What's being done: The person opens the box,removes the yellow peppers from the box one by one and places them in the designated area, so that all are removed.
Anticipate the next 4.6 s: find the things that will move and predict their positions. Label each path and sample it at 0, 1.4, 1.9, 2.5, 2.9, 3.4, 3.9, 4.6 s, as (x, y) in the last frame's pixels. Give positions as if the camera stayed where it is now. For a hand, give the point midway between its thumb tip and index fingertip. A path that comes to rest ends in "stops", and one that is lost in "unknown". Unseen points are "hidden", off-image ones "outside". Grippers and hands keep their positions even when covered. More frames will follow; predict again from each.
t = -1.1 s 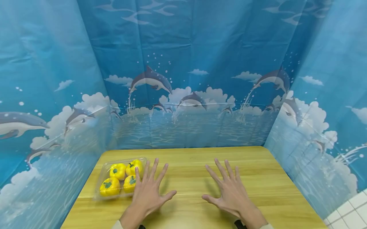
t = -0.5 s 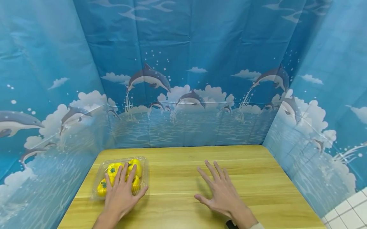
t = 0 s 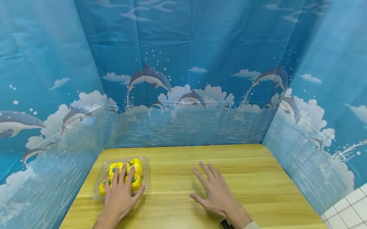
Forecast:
clear plastic clamshell box: (123, 177) (148, 179) (159, 179) (168, 182) (171, 182) (179, 183) (187, 183) (194, 185)
yellow bell pepper: (135, 167) (161, 168) (170, 169) (178, 173) (180, 174) (189, 173) (196, 174) (201, 174)
yellow bell pepper: (116, 170) (143, 171) (153, 171) (161, 173) (164, 173) (172, 175) (180, 175) (184, 176)
left hand: (145, 175) (166, 182) (177, 184) (181, 189) (175, 192) (165, 190) (169, 197) (176, 205)
right hand: (197, 180) (175, 186) (182, 188) (193, 191) (196, 191) (207, 190) (213, 191) (182, 202)

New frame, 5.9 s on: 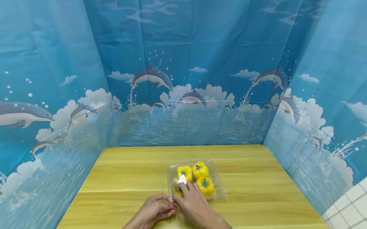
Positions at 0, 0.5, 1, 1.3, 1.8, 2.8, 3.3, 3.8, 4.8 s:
left hand: (178, 204) (178, 203) (177, 193) (176, 191) stops
right hand: (179, 202) (179, 198) (187, 193) (197, 191) (208, 189) (214, 187) (214, 179) (221, 161) (218, 159)

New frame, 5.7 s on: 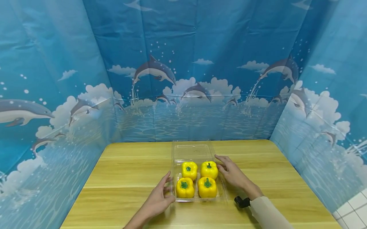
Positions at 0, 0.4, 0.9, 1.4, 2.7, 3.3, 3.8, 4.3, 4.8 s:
yellow bell pepper: (209, 170) (209, 170) (209, 170) (209, 170) (209, 169) (210, 167) (212, 165) (215, 163) (218, 160)
left hand: (179, 185) (182, 183) (186, 180) stops
right hand: (220, 160) (221, 159) (219, 159) (211, 164) (209, 166) (211, 164) (213, 162) (216, 159) (220, 157)

